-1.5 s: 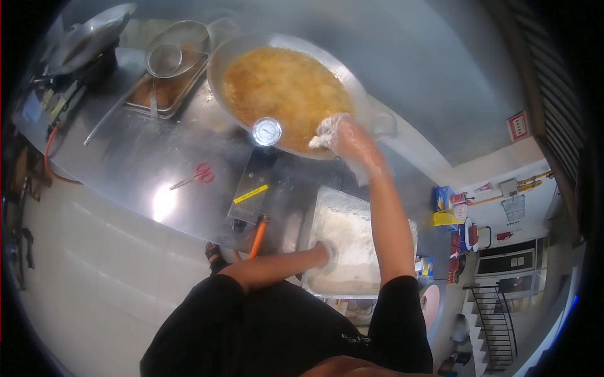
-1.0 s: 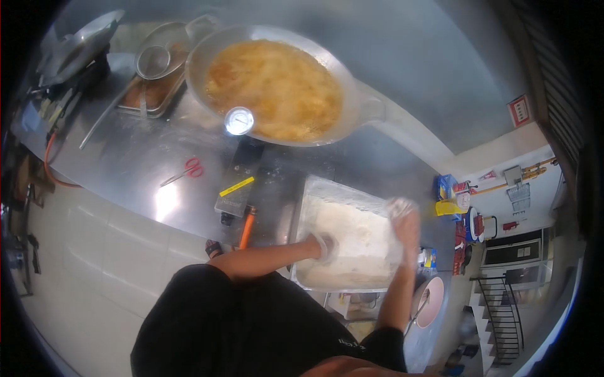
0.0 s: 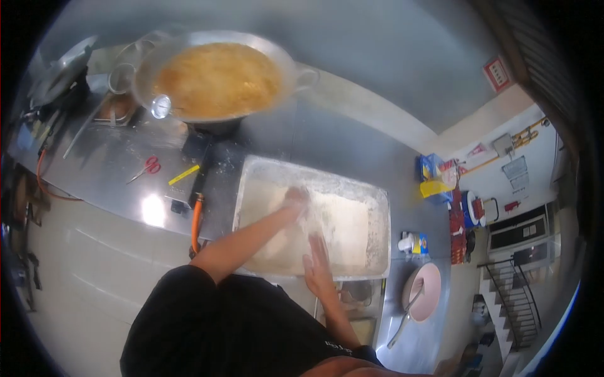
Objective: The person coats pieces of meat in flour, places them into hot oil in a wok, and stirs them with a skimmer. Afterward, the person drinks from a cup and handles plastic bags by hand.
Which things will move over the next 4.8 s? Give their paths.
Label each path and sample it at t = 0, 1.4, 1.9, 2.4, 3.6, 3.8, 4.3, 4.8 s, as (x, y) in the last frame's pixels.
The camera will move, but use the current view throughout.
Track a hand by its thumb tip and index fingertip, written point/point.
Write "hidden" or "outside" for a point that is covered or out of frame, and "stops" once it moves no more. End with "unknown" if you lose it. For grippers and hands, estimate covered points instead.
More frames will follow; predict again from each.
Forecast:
small round mesh skimmer: (121, 81) (121, 81) (121, 81) (121, 81) (127, 80) (132, 81) (113, 9) (107, 62)
left hand: (304, 200)/(303, 197) (347, 238)/(347, 241) (167, 211)/(180, 205) (108, 300)/(109, 300) (73, 247)/(75, 247) (62, 225)/(64, 227) (81, 232)/(84, 229) (93, 213)/(95, 213)
right hand: (308, 256)/(313, 238) (345, 239)/(349, 240) (361, 248)/(368, 244) (111, 192)/(113, 188) (103, 84)/(106, 89) (106, 97)/(105, 99) (74, 69)/(81, 52) (78, 101)/(86, 92)

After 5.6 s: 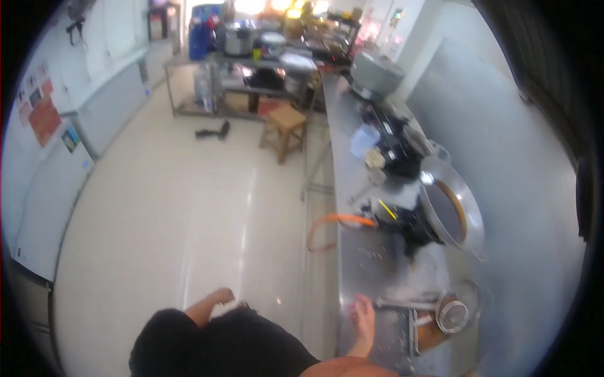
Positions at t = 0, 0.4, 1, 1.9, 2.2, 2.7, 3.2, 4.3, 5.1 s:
lime green plastic mug: (257, 54) (257, 54) (257, 54) (257, 54) (257, 54) (257, 54) (257, 53) (262, 20) (265, 16)
left hand: (235, 299)/(231, 299) (208, 244)/(207, 246) (216, 181)/(214, 183) (166, 159)/(165, 163) (202, 115)/(201, 119) (246, 68)/(247, 70) (259, 53)/(260, 57) (254, 19)/(256, 20) (255, 16)/(258, 16)
right hand: (357, 303)/(359, 295) (282, 250)/(282, 245) (284, 96)/(265, 100) (264, 192)/(263, 192) (263, 144)/(263, 147) (271, 115)/(272, 117) (262, 101)/(261, 104) (275, 102)/(275, 105) (274, 106)/(274, 109)

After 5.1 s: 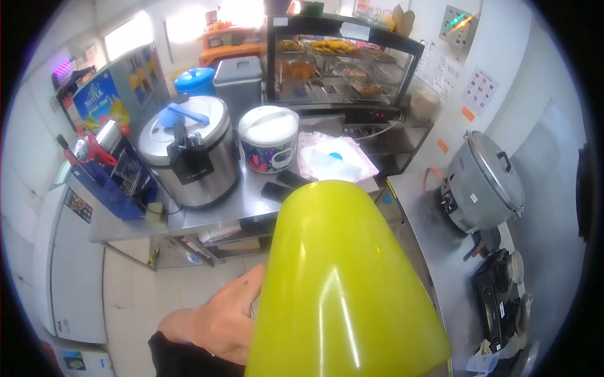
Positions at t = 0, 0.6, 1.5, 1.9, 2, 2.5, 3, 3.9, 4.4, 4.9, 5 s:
lime green plastic mug: (342, 283) (340, 270) (324, 249) (372, 290) (389, 309) hidden hidden hidden hidden hidden hidden
left hand: (286, 353)/(301, 329) (275, 345)/(289, 320) (279, 272)/(283, 281) (333, 301)/(333, 306) (351, 320)/(346, 322) unknown
right hand: (354, 330)/(354, 331) (352, 326)/(352, 327) (348, 335)/(348, 335) (328, 370)/(326, 370) outside outside outside unknown

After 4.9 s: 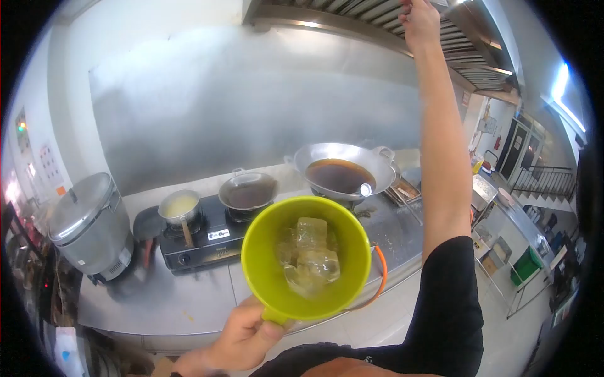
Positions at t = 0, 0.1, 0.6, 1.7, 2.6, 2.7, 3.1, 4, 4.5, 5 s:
lime green plastic mug: (306, 259) (303, 255) (290, 262) (258, 268) (236, 280) (230, 285) (237, 302) hidden hidden hidden
left hand: (275, 320)/(283, 331) (278, 322)/(293, 320) (268, 334)/(292, 327) (245, 339)/(263, 342) (223, 335)/(245, 344) stops
right hand: outside outside outside outside (410, 17)/(391, 16) (394, 51)/(376, 50) (336, 335)/(341, 328) outside outside outside

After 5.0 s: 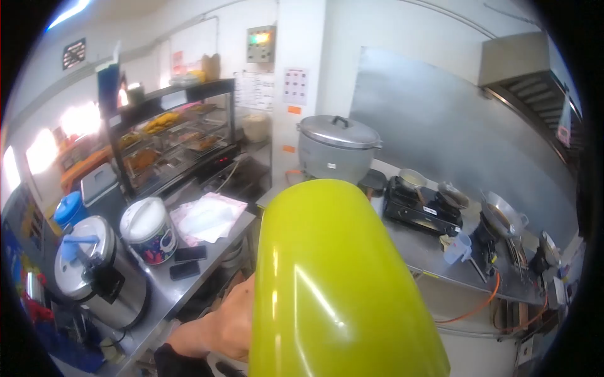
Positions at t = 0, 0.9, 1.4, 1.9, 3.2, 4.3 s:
lime green plastic mug: (340, 283) (180, 291) (159, 295) hidden hidden hidden
left hand: (290, 347)/(298, 329) (183, 305)/(189, 306) (161, 300)/(165, 296) (252, 333)/(242, 330) (503, 321)/(500, 322) (490, 317)/(487, 319)
right hand: (362, 368)/(360, 368) (373, 358)/(373, 358) outside outside outside (522, 253)/(519, 256)

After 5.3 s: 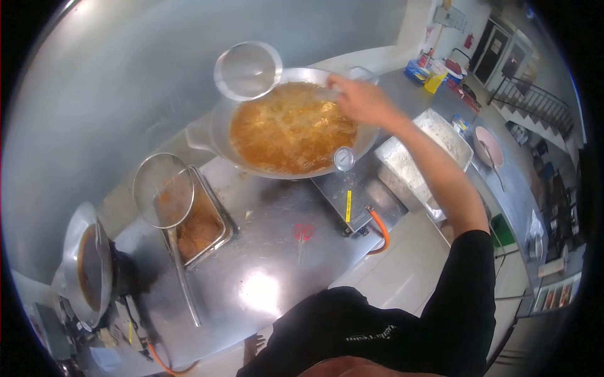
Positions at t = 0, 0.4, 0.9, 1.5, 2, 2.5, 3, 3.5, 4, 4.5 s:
small round mesh skimmer: (254, 73) (325, 71) (288, 85) (341, 84) (327, 123) (299, 122) (311, 102) (337, 79) (216, 67) (169, 215)
left hand: (258, 332)/(258, 331) (268, 329)/(267, 329) (278, 337)/(276, 336) (270, 332)/(271, 331) (269, 331)/(268, 331) (270, 330)/(268, 330) (271, 330)/(269, 330) (270, 329)/(270, 328) (267, 342)/(267, 341) (273, 376)/(270, 374)
right hand: (342, 96)/(332, 86) (365, 77)/(358, 73) (336, 77)/(328, 78) (360, 70)/(359, 69) (349, 102)/(345, 102) (321, 105)/(323, 100) (356, 91)/(348, 91) (377, 74)/(372, 72) (281, 76)/(276, 70) (182, 234)/(183, 229)

